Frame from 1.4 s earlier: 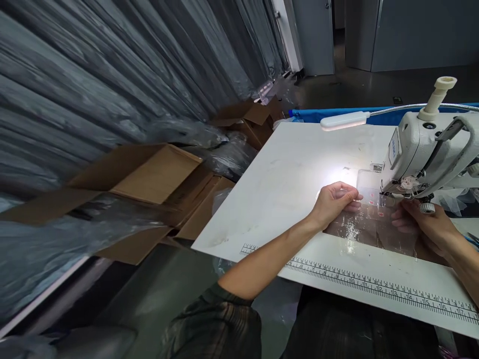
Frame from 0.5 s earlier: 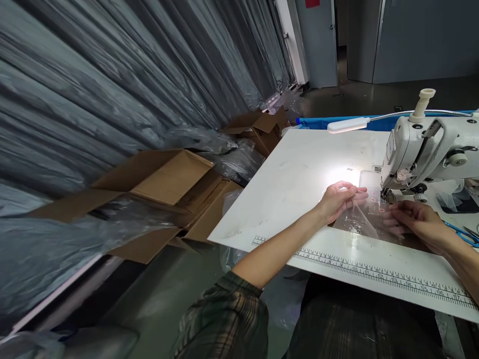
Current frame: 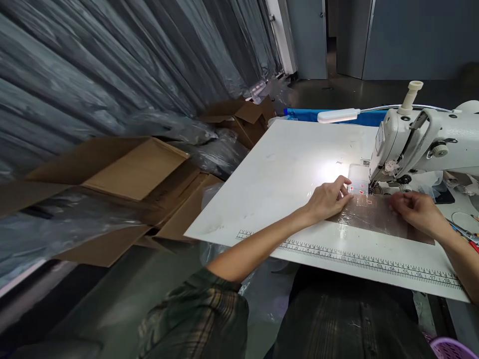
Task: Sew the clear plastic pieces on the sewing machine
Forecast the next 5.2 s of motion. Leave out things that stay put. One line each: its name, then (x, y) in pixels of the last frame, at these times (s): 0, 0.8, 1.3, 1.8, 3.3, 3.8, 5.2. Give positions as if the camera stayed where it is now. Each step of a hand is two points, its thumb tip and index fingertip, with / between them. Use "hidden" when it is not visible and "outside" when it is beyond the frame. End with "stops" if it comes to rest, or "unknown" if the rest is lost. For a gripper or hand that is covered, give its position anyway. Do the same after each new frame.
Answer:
clear plastic piece: (367, 207) (354, 209) (357, 210) (356, 210) (361, 212) stops
left hand: (353, 196)/(350, 188) (354, 205)/(349, 200) (351, 198)/(347, 185) (351, 197)/(346, 187) (361, 207)/(359, 207) (366, 199)/(365, 195) (368, 200)/(369, 193)
right hand: (385, 201)/(392, 207) (361, 202)/(359, 205) (371, 208)/(361, 203) (375, 208)/(363, 204) (377, 221)/(362, 220) (377, 212)/(364, 211) (379, 211)/(365, 207)

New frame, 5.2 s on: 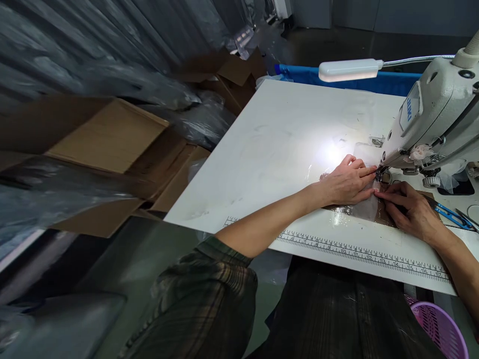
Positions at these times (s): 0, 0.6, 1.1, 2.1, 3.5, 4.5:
clear plastic piece: (366, 201) (366, 203) (366, 200) (369, 195) stops
left hand: (375, 189)/(376, 179) (374, 188)/(377, 180) (371, 197)/(369, 192) (371, 190)/(367, 188) (371, 199)/(368, 202) (368, 204)/(363, 202)
right hand: (387, 202)/(371, 196) (388, 202)/(371, 196) (386, 201)/(371, 193) (393, 195)/(381, 188) (391, 194)/(382, 188) (384, 198)/(373, 188)

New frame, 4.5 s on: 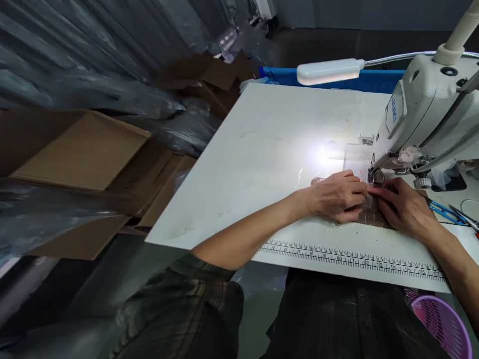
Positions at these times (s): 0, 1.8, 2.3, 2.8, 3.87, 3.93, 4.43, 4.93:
clear plastic piece: (362, 194) (355, 170) (354, 171) hidden (334, 136) (331, 136) (290, 170) (288, 170)
left hand: (362, 207)/(358, 205) (364, 201)/(365, 178) (361, 190)/(368, 176) unknown
right hand: (378, 199)/(367, 190) (396, 176)/(393, 188) (392, 187)/(390, 179) (388, 193)/(384, 190) (389, 191)/(384, 180) (389, 191)/(383, 179) unknown

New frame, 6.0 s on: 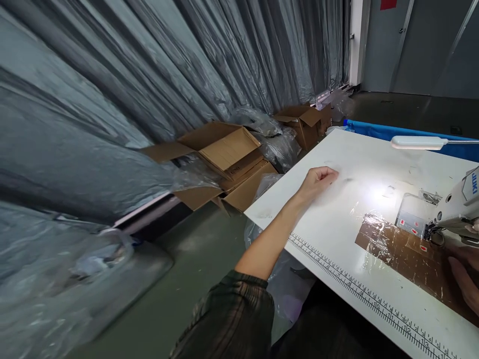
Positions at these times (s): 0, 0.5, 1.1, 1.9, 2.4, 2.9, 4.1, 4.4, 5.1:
clear plastic piece: (337, 185) (331, 187) (428, 280) (427, 256) (426, 262) outside (405, 250) stops
left hand: (339, 175)/(336, 181) (337, 167)/(331, 179) (446, 294)/(450, 292) (414, 215)/(396, 214) (413, 207)/(397, 210) (421, 322)/(416, 300) (398, 250)/(400, 226) (398, 229)/(392, 211) (392, 234)/(392, 214)
right hand: (454, 264)/(443, 249) (444, 271)/(429, 261) (440, 275)/(412, 255) (453, 248)/(447, 264) (461, 247)/(453, 257) outside (427, 260)/(417, 247) (427, 256)/(413, 240) (435, 269)/(415, 256)

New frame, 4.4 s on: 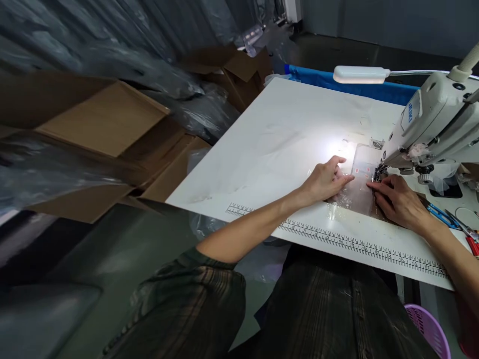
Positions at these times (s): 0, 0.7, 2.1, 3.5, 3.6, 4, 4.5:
clear plastic piece: (358, 194) (359, 195) (362, 195) (364, 195) (364, 196) (364, 196) (365, 185)
left hand: (352, 178)/(347, 163) (348, 184)/(347, 167) (371, 183)/(374, 175) (371, 187)/(368, 186) (370, 189)/(366, 192) (366, 198)/(368, 191) (370, 189)/(371, 178)
right hand: (376, 194)/(365, 185) (381, 203)/(367, 198) (380, 200)/(368, 193) stops

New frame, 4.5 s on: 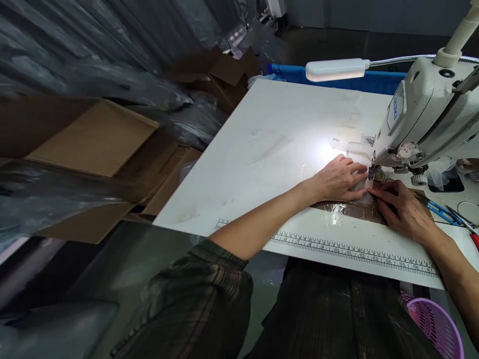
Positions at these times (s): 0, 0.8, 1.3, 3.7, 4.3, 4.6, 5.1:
clear plastic piece: (359, 186) (364, 192) (362, 189) (353, 170) (351, 131) (339, 119) (328, 133)
left hand: (364, 190)/(365, 177) (357, 200)/(361, 204) (361, 194)/(355, 202) (360, 183)/(366, 172) (360, 125)/(350, 137) (349, 110)/(347, 108) (333, 129)/(333, 132)
right hand: (378, 200)/(363, 192) (383, 195)/(371, 183) (381, 196)/(369, 182) (387, 188)/(381, 182) stops

